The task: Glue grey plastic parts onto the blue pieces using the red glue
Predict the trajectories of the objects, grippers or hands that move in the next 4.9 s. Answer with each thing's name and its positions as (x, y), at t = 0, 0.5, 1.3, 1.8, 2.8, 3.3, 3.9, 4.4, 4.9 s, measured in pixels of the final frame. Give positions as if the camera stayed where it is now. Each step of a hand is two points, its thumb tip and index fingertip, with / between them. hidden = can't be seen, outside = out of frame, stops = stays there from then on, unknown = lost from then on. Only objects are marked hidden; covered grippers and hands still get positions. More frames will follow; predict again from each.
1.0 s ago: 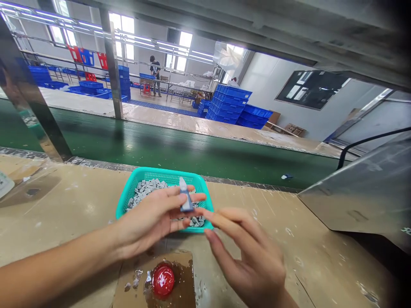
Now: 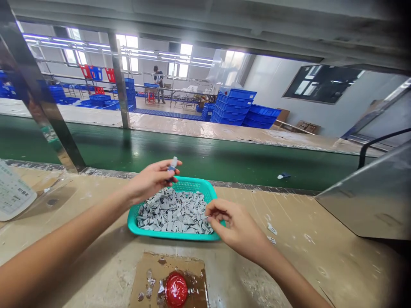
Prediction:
blue and grey plastic piece: (173, 167) (144, 160) (117, 163) (117, 163) (117, 163) (117, 163) hidden hidden hidden
blue and grey plastic piece: (283, 177) (283, 177) (283, 177) (283, 177) (283, 177) (250, 192) (204, 213) (207, 222) (207, 230)
small grey plastic part: (208, 217) (229, 222) (223, 262) (205, 298) (209, 306) (226, 293) (257, 270) (226, 223) (217, 228)
left hand: (173, 170)/(179, 162) (142, 165)/(140, 153) (139, 165)/(138, 149) (139, 166)/(138, 150) (184, 162)/(191, 155) (237, 179)/(234, 176) (213, 224)/(208, 217) (214, 236)/(202, 235) (216, 244)/(201, 238)
right hand: (210, 216)/(205, 220) (225, 221)/(225, 223) (228, 262)/(220, 260) (214, 294)/(204, 296) (219, 300)/(211, 302) unknown

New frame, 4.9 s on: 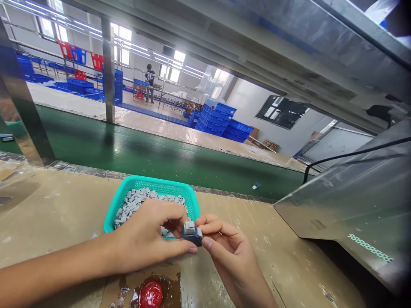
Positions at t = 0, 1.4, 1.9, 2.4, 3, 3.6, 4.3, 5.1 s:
blue and grey plastic piece: (191, 234) (161, 193) (163, 181) (125, 158) (12, 146) stops
blue and grey plastic piece: (256, 187) (256, 187) (256, 187) (256, 187) (256, 187) (256, 187) (220, 203) (183, 220)
small grey plastic part: hidden hidden hidden (202, 228) (193, 287) (177, 302) (188, 294) (209, 224)
left hand: (197, 247)/(183, 241) (173, 189)/(168, 202) (175, 192)/(170, 191) (122, 161)/(122, 158) (116, 159)/(116, 144) (113, 158)/(113, 144) (197, 181)/(195, 179) (189, 231)/(183, 226)
right hand: (202, 236)/(201, 235) (182, 221)/(173, 219) (197, 219)/(193, 224) (205, 230)/(204, 233) (202, 280)/(193, 282) (189, 300)/(181, 307) (200, 293)/(192, 299) (214, 234)/(212, 220)

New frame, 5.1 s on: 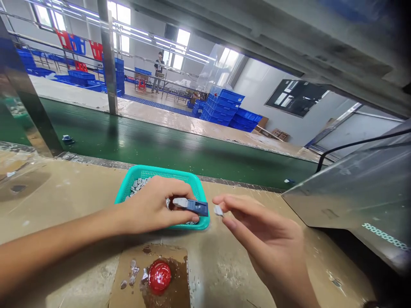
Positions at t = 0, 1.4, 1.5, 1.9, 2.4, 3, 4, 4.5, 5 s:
blue and grey plastic piece: (191, 206) (185, 182) (182, 178) (174, 175) (164, 147) (91, 151) stops
small grey plastic part: hidden hidden hidden hidden (211, 208) (224, 230) (188, 283) (186, 284) (184, 284)
left hand: (197, 216)/(191, 212) (187, 181)/(198, 183) (184, 177)/(194, 178) (182, 175)/(191, 176) (161, 154)/(163, 149) (120, 151)/(119, 138) (129, 161)/(134, 149) stops
right hand: (223, 220)/(222, 205) (209, 207)/(211, 186) (201, 206)/(194, 197) (186, 206)/(178, 210) (212, 207)/(214, 207) (223, 233)/(225, 228) (196, 286)/(191, 299) (199, 287)/(186, 294) (202, 287)/(188, 299)

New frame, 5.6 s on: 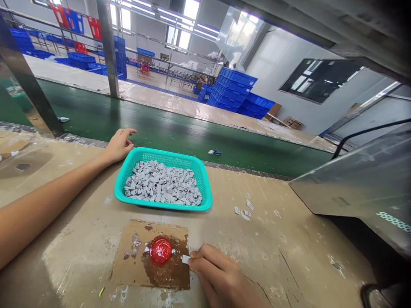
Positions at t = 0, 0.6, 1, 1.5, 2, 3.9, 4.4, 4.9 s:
blue and grey plastic piece: (215, 152) (215, 152) (200, 148) (185, 143) (181, 185) (146, 123) (142, 113) (134, 134)
small grey plastic part: (186, 259) (189, 257) (193, 260) (208, 245) (206, 185) hidden hidden hidden
left hand: (132, 145)/(137, 133) (167, 136)/(175, 128) (195, 153)/(206, 149) (184, 144)/(189, 148) (186, 194)/(186, 191) (142, 126)/(151, 126) (144, 115)/(143, 119) (128, 121)/(130, 117)
right hand: (205, 263)/(190, 273) (206, 260)/(192, 270) (205, 263)/(197, 268) (218, 251)/(211, 246) (208, 191)/(206, 183) (193, 181)/(183, 180) (192, 172)/(183, 176) (195, 167)/(190, 166)

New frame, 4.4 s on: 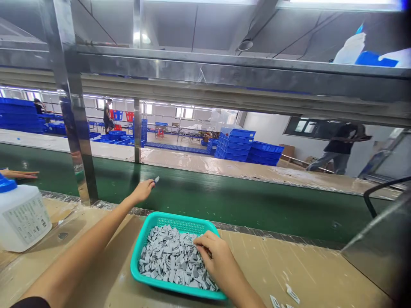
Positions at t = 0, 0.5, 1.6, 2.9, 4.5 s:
blue and grey plastic piece: (155, 181) (72, 200) stops
small grey plastic part: hidden (201, 237) (202, 237) hidden outside
left hand: (156, 183)/(155, 186) (144, 188)/(145, 184) (200, 234)/(205, 231) (196, 244)/(201, 235) (187, 225)/(190, 220)
right hand: (200, 242)/(192, 248) (201, 236)/(198, 235) (202, 239)/(203, 237) (200, 245)/(194, 247) outside

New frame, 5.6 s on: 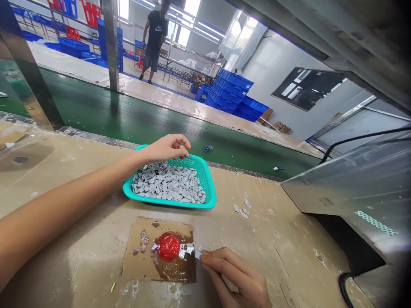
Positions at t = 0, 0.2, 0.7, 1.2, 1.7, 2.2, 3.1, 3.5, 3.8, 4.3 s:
blue and grey plastic piece: (207, 149) (207, 149) (204, 142) (204, 133) (198, 189) (198, 193) (167, 117) (160, 123) stops
small grey plastic part: (198, 254) (202, 252) (205, 233) (209, 212) (214, 189) (204, 194) hidden hidden hidden hidden
left hand: (186, 153)/(189, 150) (186, 149)/(189, 143) (203, 145)/(205, 140) (203, 146)/(204, 137) (207, 207)/(190, 189) (206, 207)/(188, 195) (165, 118)/(163, 102) (156, 134)/(159, 119) (33, 122)/outside outside

